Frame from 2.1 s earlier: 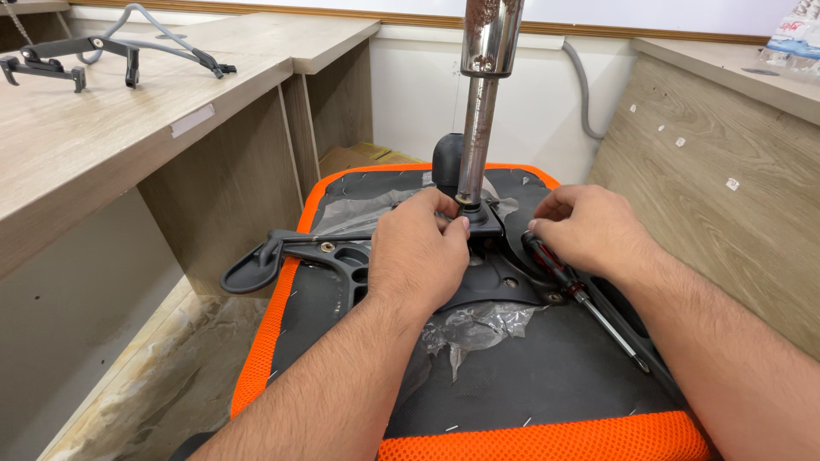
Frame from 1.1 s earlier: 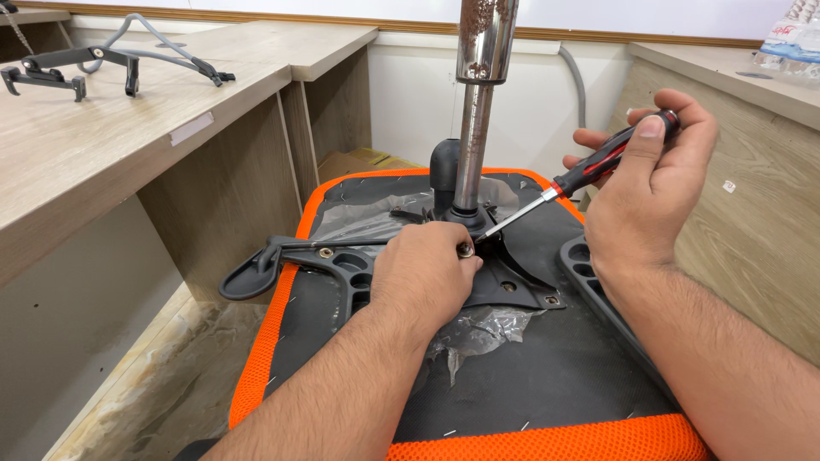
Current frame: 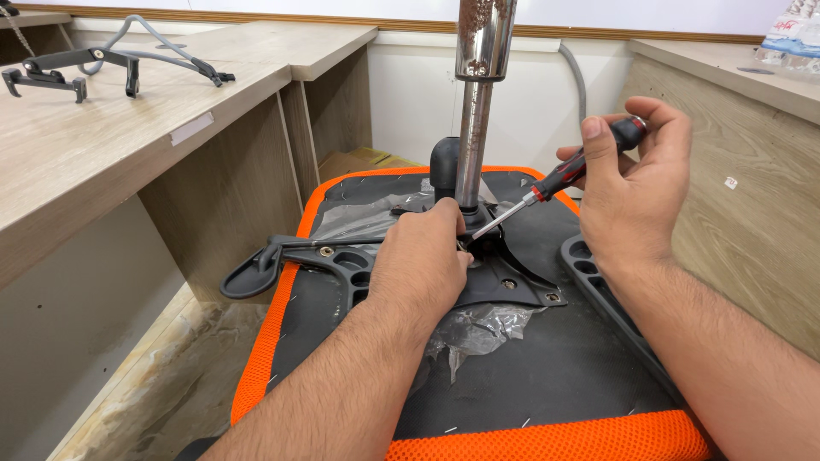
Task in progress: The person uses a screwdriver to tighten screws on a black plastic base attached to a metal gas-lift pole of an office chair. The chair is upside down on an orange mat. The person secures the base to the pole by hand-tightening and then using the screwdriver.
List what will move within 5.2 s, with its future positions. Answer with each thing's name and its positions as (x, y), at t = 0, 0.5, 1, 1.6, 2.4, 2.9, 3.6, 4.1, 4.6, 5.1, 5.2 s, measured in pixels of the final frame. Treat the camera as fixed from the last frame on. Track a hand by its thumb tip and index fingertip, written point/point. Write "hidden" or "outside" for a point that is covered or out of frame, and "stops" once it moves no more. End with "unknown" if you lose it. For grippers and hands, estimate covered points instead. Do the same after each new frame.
red and black screwdriver: (559, 179) (563, 173) (552, 178) (557, 195) (532, 214) (538, 205) (527, 184) (528, 176) stops
small metal screw: (461, 245) (458, 231) (451, 238) (449, 237) (447, 237) (444, 235) (440, 235) (443, 239) hidden hidden hidden
left hand: (469, 260)/(455, 233) (466, 242)/(455, 226) (445, 246)/(445, 222) (442, 243)/(442, 221) (456, 245)/(454, 233) (454, 242)/(453, 231) (453, 239)/(450, 228) (452, 249)/(448, 232) (463, 251)/(449, 244) stops
right hand: (592, 119)/(627, 104) (600, 131)/(637, 96) (557, 142)/(602, 122) (579, 159)/(592, 154) (544, 190)/(534, 166) (516, 185)/(532, 128) (484, 190)/(494, 178) (502, 167)/(504, 160) (545, 157)/(530, 150) (516, 160)/(523, 164) (523, 157)/(530, 158)

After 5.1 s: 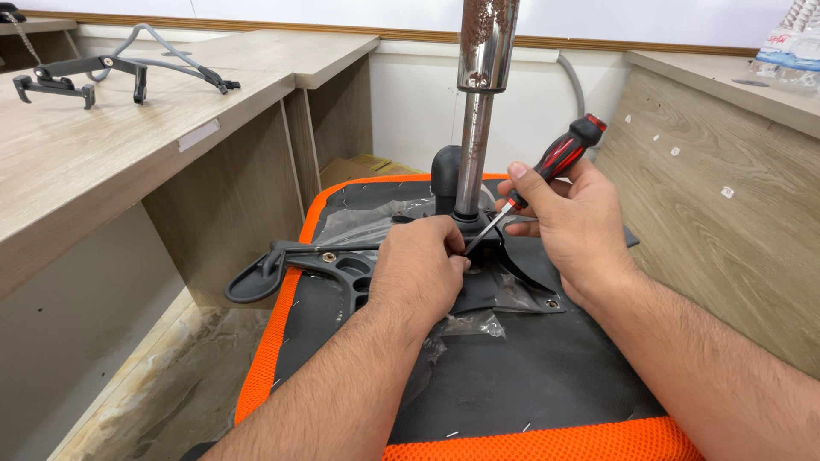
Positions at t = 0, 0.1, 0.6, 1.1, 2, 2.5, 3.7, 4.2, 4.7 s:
red and black screwdriver: (533, 187) (536, 186) (544, 187) (544, 187) (547, 191) (599, 175) (593, 170) (603, 169) (614, 166)
small metal screw: hidden hidden hidden hidden (461, 254) (461, 232) (470, 244) (500, 247) (510, 236)
left hand: (466, 264)/(457, 255) (466, 261)/(457, 254) (469, 261)/(461, 254) (467, 257)/(465, 252) (467, 263)/(461, 247) (465, 239)/(461, 226) (480, 249)/(474, 236) (504, 255)/(500, 242) (518, 244)/(510, 236)
right hand: (518, 169)/(525, 173) (526, 166)/(532, 167) (535, 163)/(541, 170) (559, 160)/(548, 153) (553, 159)/(548, 160) (607, 142)/(623, 146) (601, 131)/(619, 134) (610, 126)/(631, 128) (626, 126)/(639, 128)

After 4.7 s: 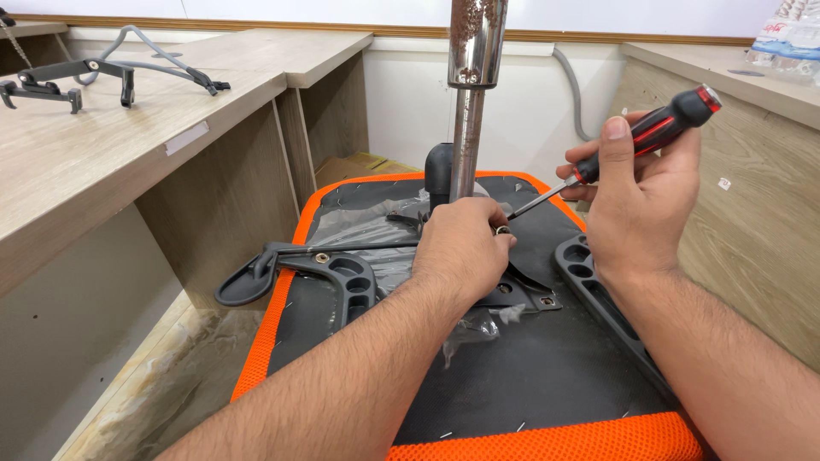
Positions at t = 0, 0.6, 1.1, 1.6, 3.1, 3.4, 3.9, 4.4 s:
red and black screwdriver: (605, 160) (594, 163) (593, 163) (582, 165) (564, 173) (555, 170) (565, 169) (576, 164)
left hand: (511, 239)/(502, 232) (516, 233)/(508, 222) (519, 232)/(510, 226) (521, 234)/(510, 223) (520, 232)/(518, 219) (520, 230)/(515, 220) (524, 237)/(519, 233) (516, 247)/(488, 248)
right hand: (616, 119)/(629, 121) (581, 140)/(604, 130) (574, 147)/(601, 127) (552, 161)/(587, 138) (524, 171)/(558, 143) (528, 177)/(540, 138) (528, 169)/(545, 144) (555, 164)/(558, 133)

